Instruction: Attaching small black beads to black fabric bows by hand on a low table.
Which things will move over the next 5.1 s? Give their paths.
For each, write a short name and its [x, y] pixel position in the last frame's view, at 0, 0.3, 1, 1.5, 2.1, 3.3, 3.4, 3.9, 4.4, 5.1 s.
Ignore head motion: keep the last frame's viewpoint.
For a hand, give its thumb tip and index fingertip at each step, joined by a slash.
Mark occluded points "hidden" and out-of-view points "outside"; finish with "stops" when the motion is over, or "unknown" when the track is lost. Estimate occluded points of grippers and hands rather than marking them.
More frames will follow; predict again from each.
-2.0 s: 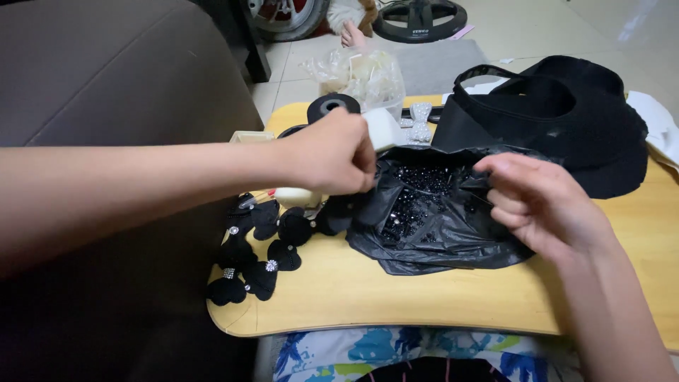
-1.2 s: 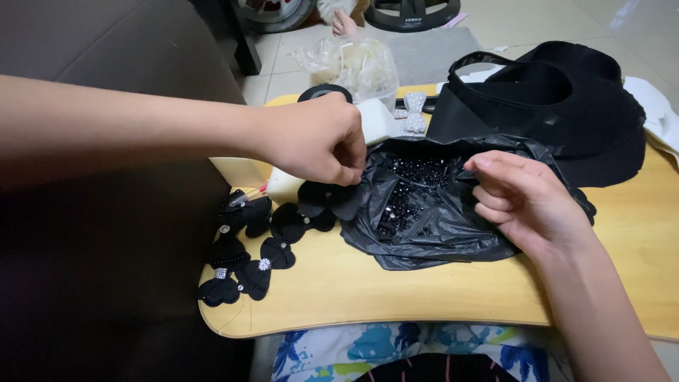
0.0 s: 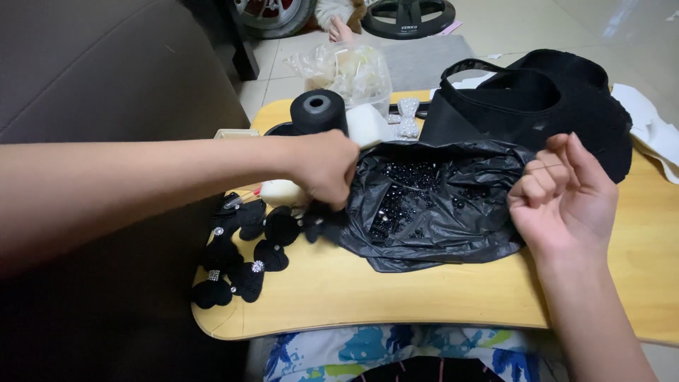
black fabric bow with rhinestone: [321, 222] [274, 235] [259, 230] [322, 226] [338, 214] [400, 187] [403, 188] [404, 192] stops
sewing needle: hidden hidden [558, 149] hidden hidden hidden [429, 151] [422, 162] stops
left hand: [334, 202]/[335, 196] [282, 226]/[275, 218] [266, 218]/[257, 214] [335, 203]/[336, 204] [351, 192]/[349, 192] [402, 157]/[408, 156] [403, 158]/[409, 157] [408, 159]/[415, 157] stops
right hand: [575, 134]/[568, 140] [562, 137]/[556, 140] [544, 143]/[532, 128] [543, 139]/[527, 121] [530, 145]/[497, 119] [440, 167]/[418, 170] [429, 171]/[411, 171] [426, 181]/[409, 180] [428, 177]/[412, 174] [432, 178]/[415, 177]

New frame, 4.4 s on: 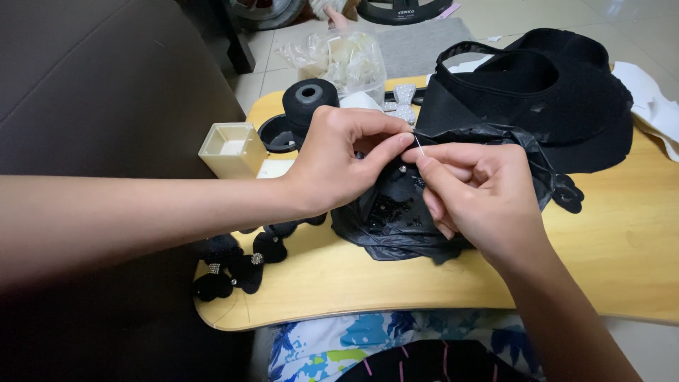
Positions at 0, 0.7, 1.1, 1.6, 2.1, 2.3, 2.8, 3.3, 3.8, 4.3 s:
black fabric bow with rhinestone: [400, 175] [401, 176] [398, 175] [398, 182] [399, 183] [402, 183] [419, 189] [296, 246] [276, 248] [261, 226]
sewing needle: [419, 145] [419, 142] [416, 143] [415, 148] [414, 138] [414, 134] [440, 136] [466, 126] [492, 117] [445, 156]
left hand: [402, 140]/[409, 139] [404, 139]/[412, 140] [399, 142]/[407, 139] [400, 152]/[408, 154] [400, 151]/[410, 149] [399, 152]/[409, 151] [408, 168]/[419, 164] [318, 240]/[326, 245] [298, 249]/[302, 252] [293, 225]/[302, 229]
right hand: [421, 161]/[405, 159] [425, 162]/[408, 162] [420, 160]/[403, 163] [420, 154]/[404, 169] [416, 152]/[407, 174] [414, 148]/[417, 169] [445, 142]/[435, 136] [555, 95]/[542, 111] [498, 123]/[499, 128] [460, 162]/[461, 161]

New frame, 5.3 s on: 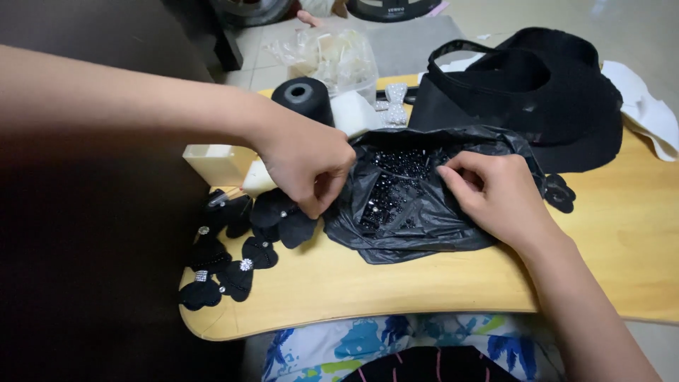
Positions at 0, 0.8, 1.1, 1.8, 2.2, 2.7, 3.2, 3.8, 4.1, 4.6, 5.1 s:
black fabric bow with rhinestone: [283, 215] [311, 215] [327, 200] [325, 198] [336, 215] [298, 194] [331, 221] [334, 219] [326, 203] [296, 192] [312, 194]
left hand: [310, 209]/[310, 217] [334, 207]/[334, 213] [347, 176]/[346, 180] [350, 179]/[336, 181] [355, 195]/[342, 196] [317, 174]/[314, 178] [353, 203]/[351, 204] [349, 196]/[352, 199] [350, 186]/[341, 188] [321, 175]/[316, 177] [334, 178]/[325, 179]
right hand: [448, 174]/[448, 172] [445, 156]/[443, 135] [351, 199]/[357, 144] [374, 174]/[369, 183] [363, 184]/[368, 150] [363, 199]/[364, 166] [352, 226]/[358, 154] [352, 211]/[351, 191] [370, 188]/[362, 201] [365, 193]/[357, 206] [383, 178]/[378, 192]

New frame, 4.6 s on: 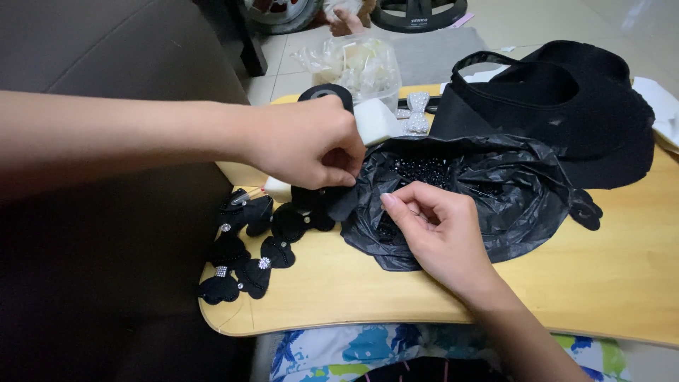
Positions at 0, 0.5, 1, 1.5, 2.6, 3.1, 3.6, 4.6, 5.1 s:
black fabric bow with rhinestone: [323, 197] [338, 200] [340, 199] [351, 200] [361, 197] [366, 197] [314, 194] [335, 205] [362, 171]
left hand: [347, 181]/[342, 184] [360, 185]/[351, 186] [359, 181]/[359, 185] [375, 188]/[369, 187] [380, 181]/[373, 184] [389, 175]/[378, 182] [342, 176]/[329, 178] [337, 197]/[341, 195] [370, 168]/[376, 168]
right hand: [390, 200]/[381, 213] [408, 187]/[403, 201] [386, 185]/[386, 160] [403, 178]/[396, 181] [395, 192]/[389, 199] [412, 172]/[406, 176] [374, 184]/[365, 196] [395, 182]/[386, 193] [414, 172]/[404, 183]

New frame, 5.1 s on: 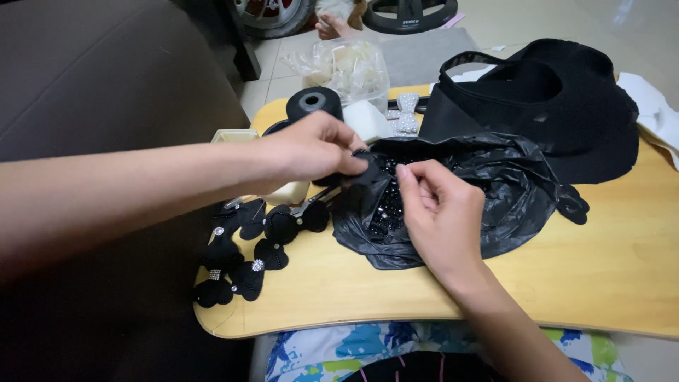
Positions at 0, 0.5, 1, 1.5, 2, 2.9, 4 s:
black fabric bow with rhinestone: [352, 171] [354, 156] [353, 152] [355, 149] [357, 155] [333, 200] [247, 214]
sewing needle: hidden [406, 159] [396, 164] [390, 166] [389, 165] hidden hidden
left hand: [361, 167]/[367, 167] [370, 149]/[374, 145] [372, 138]/[372, 140] [378, 144]/[381, 138] [382, 151]/[385, 142] [335, 223]/[339, 221] [249, 216]/[253, 224]
right hand: [404, 170]/[394, 182] [417, 161]/[405, 167] [407, 168]/[395, 177] [404, 170]/[392, 180] [399, 173]/[387, 181] [503, 112]/[460, 149] [484, 137]/[479, 147]

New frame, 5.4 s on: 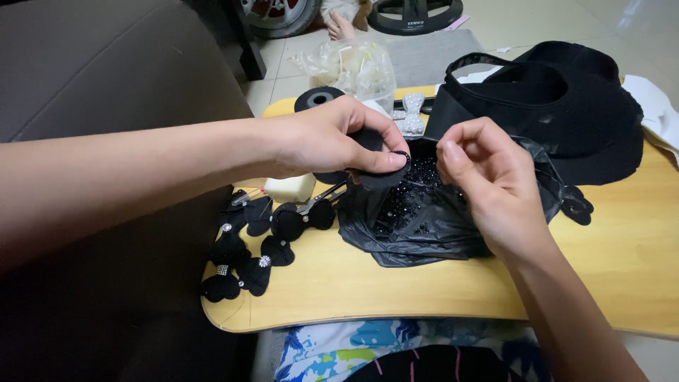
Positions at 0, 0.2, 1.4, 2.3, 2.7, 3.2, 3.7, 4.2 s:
black fabric bow with rhinestone: [370, 161] [372, 165] [374, 170] [371, 169] [373, 169] [378, 168] [375, 173] [365, 186]
sewing needle: [435, 150] [419, 161] [411, 170] [405, 168] [406, 166] [406, 165] [394, 164] hidden
left hand: [399, 165]/[403, 169] [398, 172]/[403, 175] [394, 178]/[404, 179] [393, 176]/[397, 177] [397, 173]/[397, 178] [399, 173]/[396, 177] [392, 174]/[393, 181] [373, 191]/[372, 192]
right hand: [446, 150]/[441, 149] [429, 163]/[427, 161] [419, 172]/[418, 172] [411, 176]/[408, 166] [407, 178]/[404, 172] [414, 171]/[404, 157] [405, 185]/[401, 166] [395, 194]/[388, 186]

